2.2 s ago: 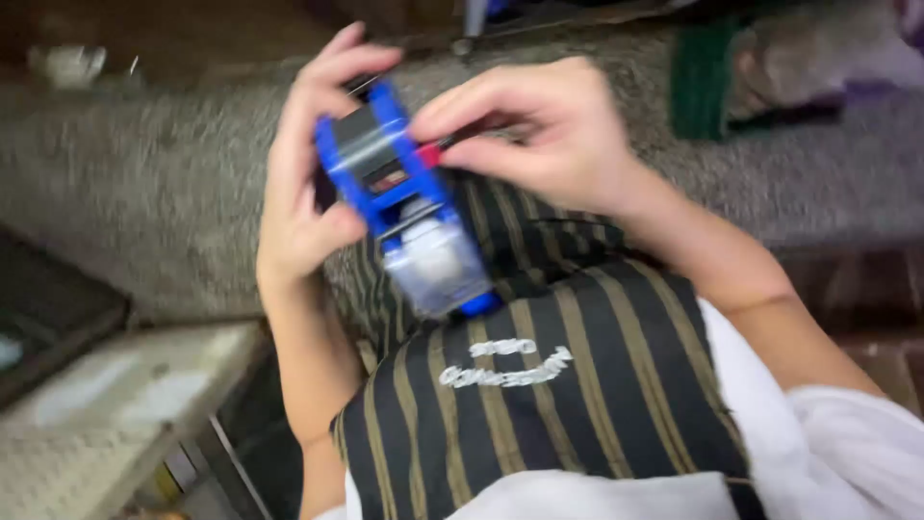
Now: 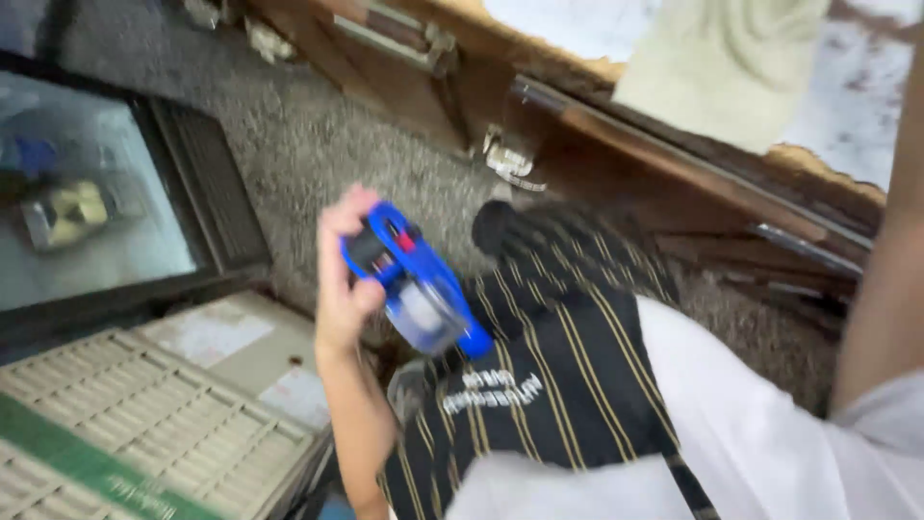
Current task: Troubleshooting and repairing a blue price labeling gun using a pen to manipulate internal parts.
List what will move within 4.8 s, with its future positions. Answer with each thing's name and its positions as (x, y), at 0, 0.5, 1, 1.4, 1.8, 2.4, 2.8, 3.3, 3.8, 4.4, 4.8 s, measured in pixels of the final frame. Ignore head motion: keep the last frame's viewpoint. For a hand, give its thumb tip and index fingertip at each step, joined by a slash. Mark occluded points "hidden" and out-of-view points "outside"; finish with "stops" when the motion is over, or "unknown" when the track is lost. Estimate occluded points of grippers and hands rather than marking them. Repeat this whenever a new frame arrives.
blue price labeling gun: (413, 282) outside outside outside outside outside outside outside outside outside outside
left hand: (371, 291)/(364, 228) outside outside outside outside outside outside outside outside outside outside

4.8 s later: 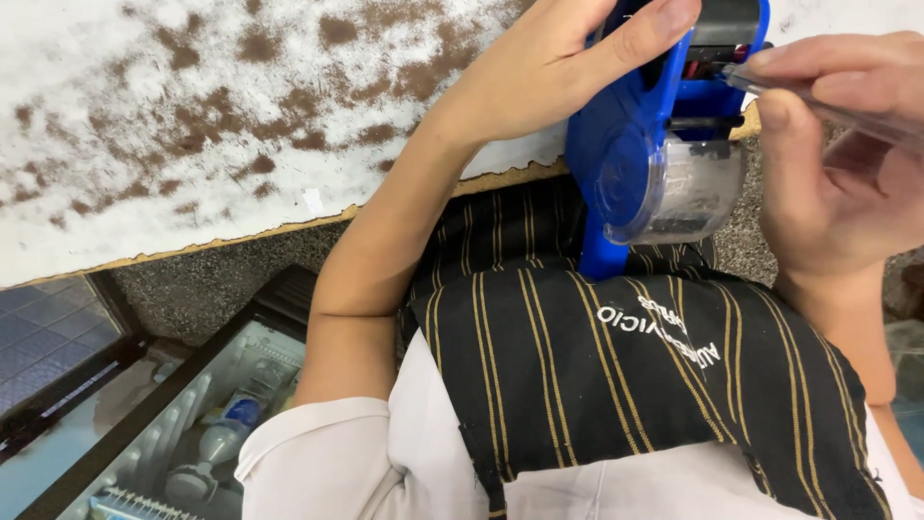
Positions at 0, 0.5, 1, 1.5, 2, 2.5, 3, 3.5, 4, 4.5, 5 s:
clear pen with black cap: (840, 114) (837, 83) (837, 118) (838, 89) (827, 111) (840, 117) (844, 78) (863, 56) (881, 36) (863, 31) (835, 39)
left hand: (679, 17)/(644, 46) (679, 24)/(650, 49) (678, 24)/(657, 44) (678, 28)/(658, 46) (677, 30)/(649, 53) (678, 21)/(657, 41) (679, 15)/(644, 43) (672, 15)/(667, 12) (683, 29)/(691, 8) (700, 7)/(673, 14) (681, 8)/(620, 24)
right hand: (784, 82)/(835, 89) (785, 66)/(815, 77) (778, 85)/(826, 92) (786, 74)/(826, 75) (771, 91)/(816, 93) (790, 92)/(835, 91) (776, 62)/(824, 68) unknown

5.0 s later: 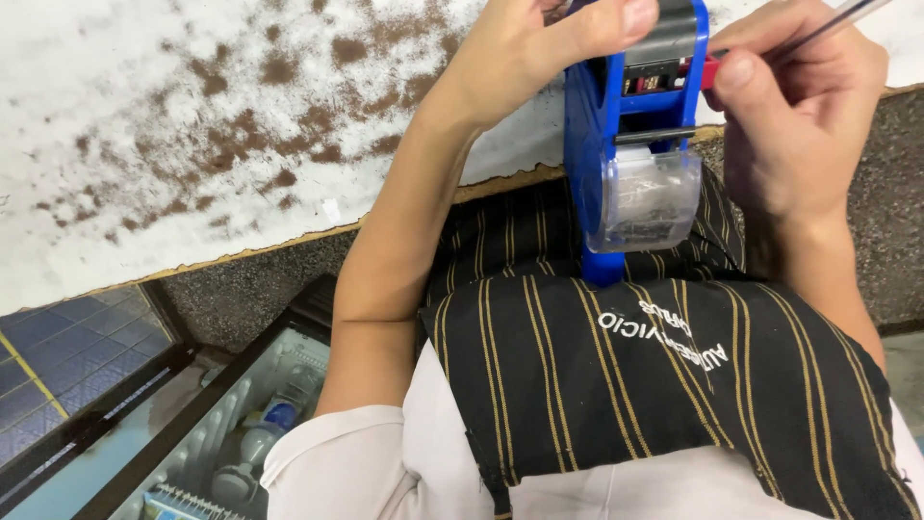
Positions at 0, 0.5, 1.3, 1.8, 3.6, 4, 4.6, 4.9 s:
clear pen with black cap: (823, 29) (840, 24) (818, 44) (808, 69) (852, 59) (856, 58) (850, 50) (849, 47)
left hand: (647, 13)/(595, 31) (639, 9)/(615, 19) (643, 21)/(600, 43) (632, 32)/(606, 46) (637, 31)/(610, 47) (640, 31)/(612, 45) stops
right hand: (726, 57)/(719, 55) (722, 62)/(722, 35) (733, 75)/(714, 41) (719, 85)/(727, 47) (720, 69)/(735, 44) (730, 66)/(728, 44) (740, 75)/(741, 41) (719, 78)/(745, 45)

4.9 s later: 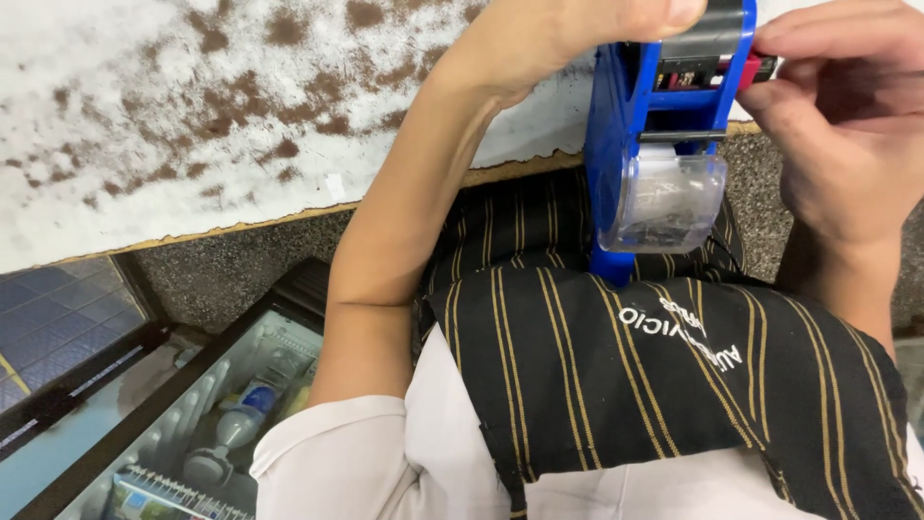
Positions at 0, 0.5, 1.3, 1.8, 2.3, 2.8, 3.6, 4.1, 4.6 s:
clear pen with black cap: (896, 47) (897, 40) (895, 94) (903, 103) (911, 112) (818, 87) (860, 36) (857, 33) (835, 26)
left hand: (686, 15)/(654, 21) (707, 6)/(655, 15) (690, 13)/(652, 19) (690, 13)/(645, 22) (691, 7)/(642, 21) (684, 13)/(651, 27) (685, 12)/(652, 19) unknown
right hand: (750, 74)/(783, 40) (786, 61)/(787, 31) (756, 79)/(790, 53) (758, 82)/(789, 37) (760, 77)/(789, 54) (784, 43)/(758, 60) (797, 36)/(757, 44) (784, 51)/(747, 31) (790, 24)/(741, 48)

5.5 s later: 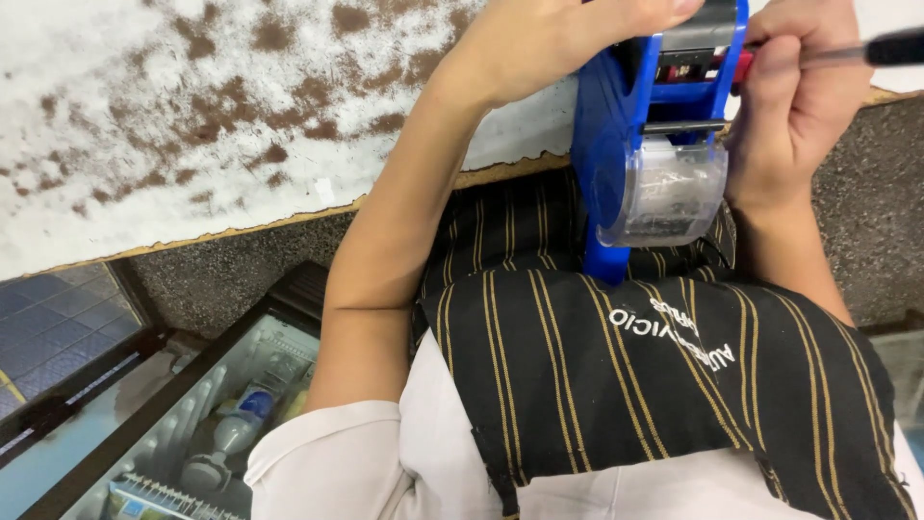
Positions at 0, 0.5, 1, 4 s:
clear pen with black cap: (845, 56) (855, 60) (884, 56) (833, 122)
right hand: (782, 49)/(744, 50) (784, 46)/(752, 46) (755, 69)/(762, 28) (727, 91)/(788, 101)

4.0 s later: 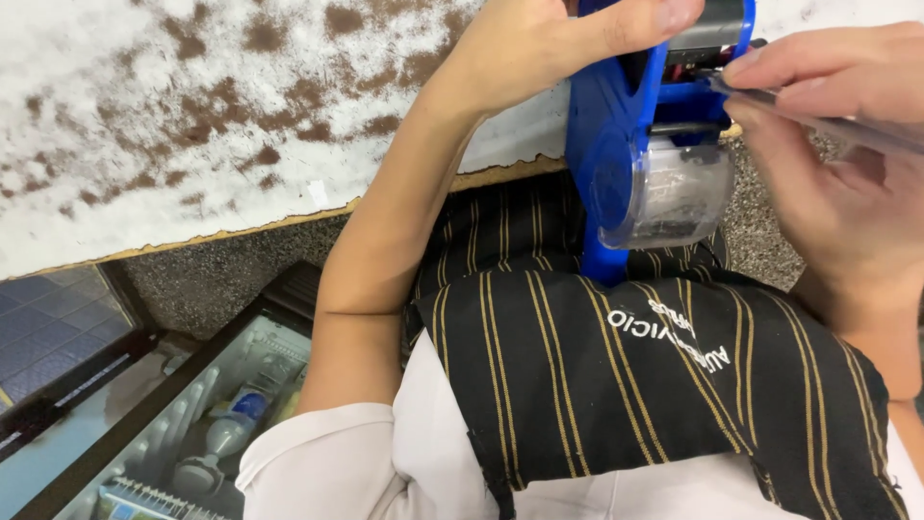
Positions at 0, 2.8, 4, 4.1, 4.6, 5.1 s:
clear pen with black cap: (834, 124) (805, 48) outside stops
left hand: (678, 16)/(629, 29) outside (656, 5)/outside outside/(648, 0) (670, 8)/(672, 1) (664, 10)/(638, 24)
right hand: (728, 92)/(789, 103) (799, 22)/(825, 31) (740, 74)/(736, 37) (750, 62)/(742, 27) (770, 74)/(735, 38) (763, 72)/(737, 42)

